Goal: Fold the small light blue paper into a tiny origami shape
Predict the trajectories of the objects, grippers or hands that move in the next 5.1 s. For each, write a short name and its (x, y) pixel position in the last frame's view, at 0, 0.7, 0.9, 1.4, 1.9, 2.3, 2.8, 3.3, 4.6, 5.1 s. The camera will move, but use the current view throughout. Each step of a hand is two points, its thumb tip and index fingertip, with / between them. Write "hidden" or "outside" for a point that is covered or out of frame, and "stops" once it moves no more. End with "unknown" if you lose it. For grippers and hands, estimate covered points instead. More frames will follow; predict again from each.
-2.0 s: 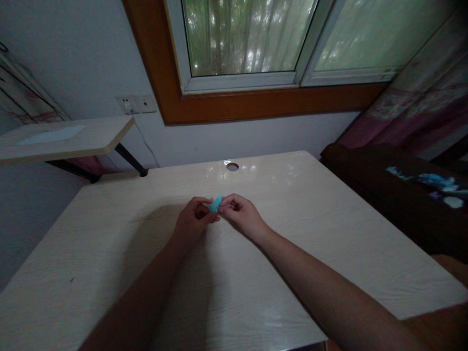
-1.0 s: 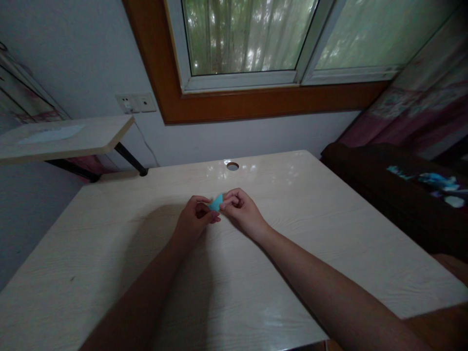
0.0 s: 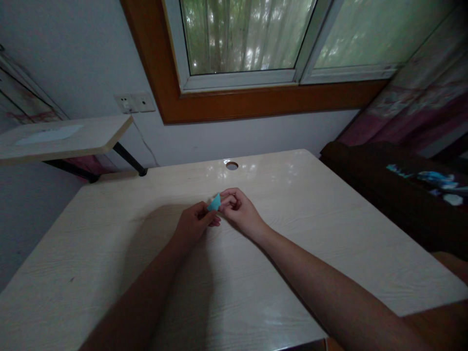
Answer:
right hand: (219, 208)/(222, 197) (218, 211)/(217, 206) (219, 208)/(219, 207) (219, 206)/(220, 205) (219, 208)/(218, 208) (221, 208)/(220, 210) (217, 209)/(218, 204) (220, 205)/(223, 199) (222, 202)/(227, 192) (221, 207)/(225, 191)

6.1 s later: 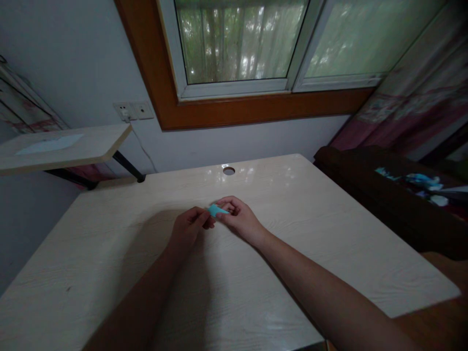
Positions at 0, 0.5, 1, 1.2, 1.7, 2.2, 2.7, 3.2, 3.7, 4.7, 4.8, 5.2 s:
small light blue folded paper: (216, 210) (215, 216) (215, 217) (215, 219) (214, 218) (217, 220) (216, 210) (214, 208) (213, 208) (208, 214) stops
left hand: (209, 213)/(211, 220) (210, 215)/(211, 220) (210, 216)/(211, 220) (209, 215)/(211, 221) (207, 211)/(210, 219) (213, 216)/(212, 216) (210, 211)/(208, 211) (216, 217)/(213, 218) (218, 221)/(219, 223) (207, 210)/(203, 213) (205, 208)/(199, 207) (207, 213)/(209, 207)
right hand: (217, 216)/(217, 205) (217, 215)/(217, 211) (218, 215)/(213, 212) (218, 216)/(213, 214) (220, 215)/(213, 215) (221, 213)/(213, 214) (219, 210)/(218, 199) (218, 213)/(219, 199) (217, 215)/(218, 199) (216, 217)/(216, 210) (214, 221)/(213, 213) (217, 215)/(215, 214)

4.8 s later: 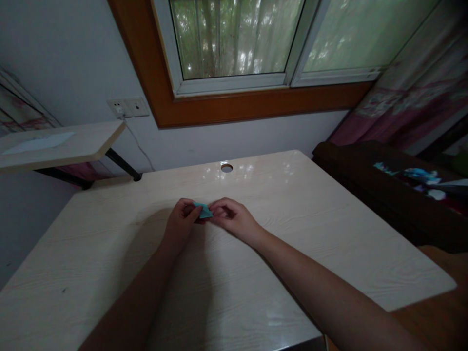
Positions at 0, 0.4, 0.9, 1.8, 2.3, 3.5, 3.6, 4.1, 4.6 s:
left hand: (202, 206)/(196, 205) (204, 211)/(206, 205) (210, 216)/(208, 210) (207, 212)/(201, 207) (208, 213)/(204, 208) (210, 214)/(206, 212) (210, 215)/(206, 213) (212, 218)/(204, 215) (211, 217)/(205, 210)
right hand: (211, 219)/(211, 211) (215, 213)/(212, 212) (216, 211)/(213, 212) (214, 214)/(214, 216) (213, 214)/(214, 213) (213, 212)/(215, 201) (213, 211)/(215, 202) (213, 213)/(215, 207) (216, 213)/(214, 207)

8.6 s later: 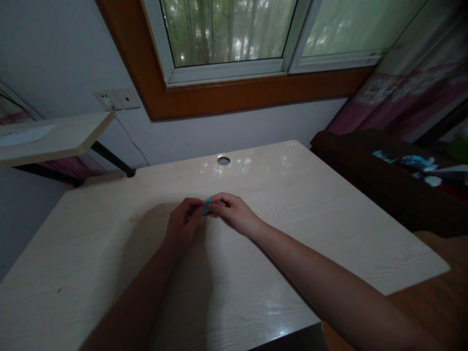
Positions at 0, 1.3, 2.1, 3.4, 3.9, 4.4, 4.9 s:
left hand: (203, 208)/(204, 205) (208, 210)/(203, 205) stops

